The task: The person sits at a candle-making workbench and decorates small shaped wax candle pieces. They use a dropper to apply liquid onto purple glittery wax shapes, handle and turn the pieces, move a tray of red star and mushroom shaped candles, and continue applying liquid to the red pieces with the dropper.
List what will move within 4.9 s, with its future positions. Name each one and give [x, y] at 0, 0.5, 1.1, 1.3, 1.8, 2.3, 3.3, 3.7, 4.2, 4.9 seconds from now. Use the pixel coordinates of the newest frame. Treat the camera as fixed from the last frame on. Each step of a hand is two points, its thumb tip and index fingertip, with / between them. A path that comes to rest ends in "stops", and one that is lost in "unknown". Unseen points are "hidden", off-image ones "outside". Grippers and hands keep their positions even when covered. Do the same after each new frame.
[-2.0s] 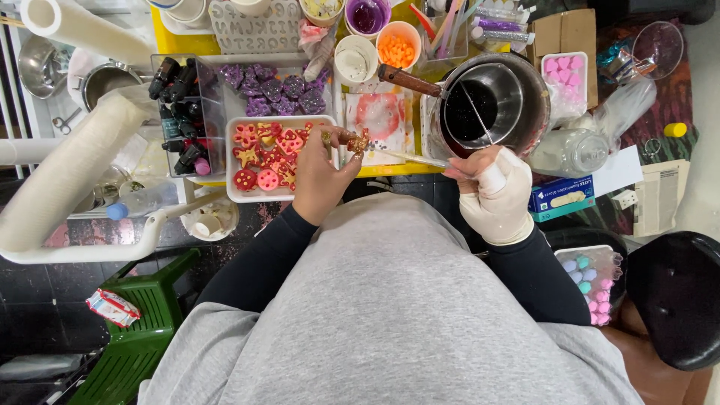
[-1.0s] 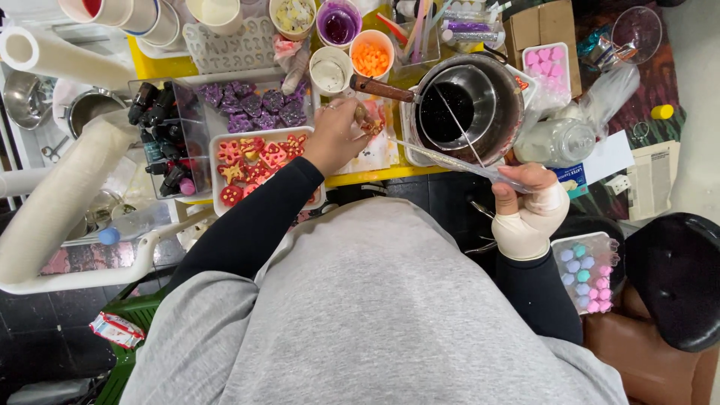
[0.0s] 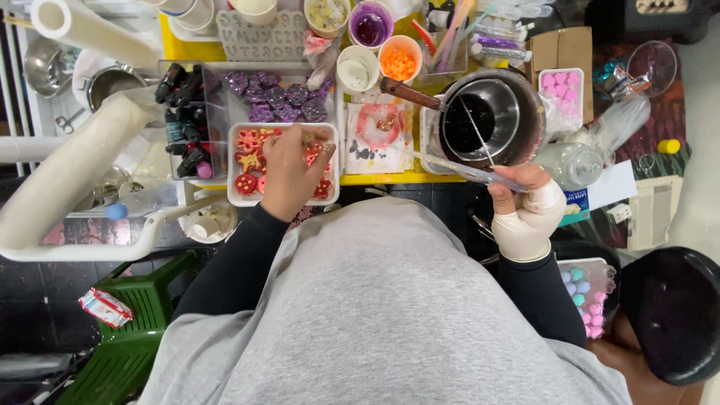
clear plastic dropper: [464, 170] [397, 153] [392, 170] [394, 170] [405, 165] [423, 170] [426, 162] [417, 168] [408, 171] [402, 172]
red and gold wax piece: hidden hidden hidden hidden [344, 164] [354, 167] [363, 173] [360, 178] stops
left hand: [330, 151]/[319, 140] [290, 174]/[274, 164] [309, 186]/[298, 158] [311, 184]/[299, 161] [362, 177]/[331, 162] [365, 174]/[338, 167] [363, 184]/[357, 169] stops
right hand: [487, 185]/[502, 175] [429, 178]/[440, 168] [420, 189]/[429, 180] [424, 191]/[431, 180] [429, 184]/[433, 154] [455, 190]/[459, 166] [498, 162]/[479, 155] [476, 162]/[468, 160] [463, 168]/[449, 158] [462, 171]/[444, 153]

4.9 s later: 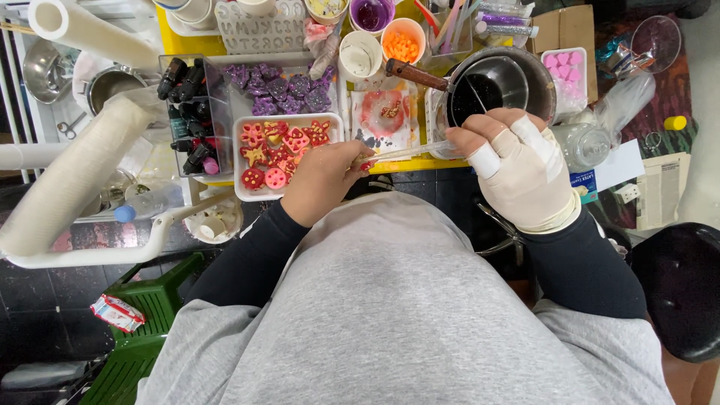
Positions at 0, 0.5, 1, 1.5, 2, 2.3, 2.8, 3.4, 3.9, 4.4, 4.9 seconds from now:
clear plastic dropper: [409, 152] [419, 148] [420, 150] [415, 152] [413, 150] [411, 151] [416, 148] [424, 145] [430, 141] [417, 151] [410, 160]
red and gold wax piece: [366, 164] [367, 162] [371, 163] [371, 164] [372, 164] [370, 164] [370, 163] [374, 161] [373, 158] [356, 137] [351, 134]
left hand: [365, 167]/[366, 155] [364, 167]/[366, 156] [367, 168]/[366, 158] [367, 170]/[373, 154] [367, 167]/[374, 152] [368, 166]/[374, 152] [368, 166]/[373, 152] [371, 168]/[375, 151] [373, 169]/[358, 159] [371, 148]/[351, 136] [365, 142]/[333, 140]
right hand: [471, 148]/[453, 130] [469, 143]/[464, 132] [469, 143]/[468, 137] [470, 142]/[463, 139] [469, 150]/[455, 138] [470, 151]/[452, 134] [465, 147]/[455, 130] [485, 141]/[468, 126] [491, 140]/[482, 126] [447, 171]/[455, 157] [436, 185]/[446, 168]

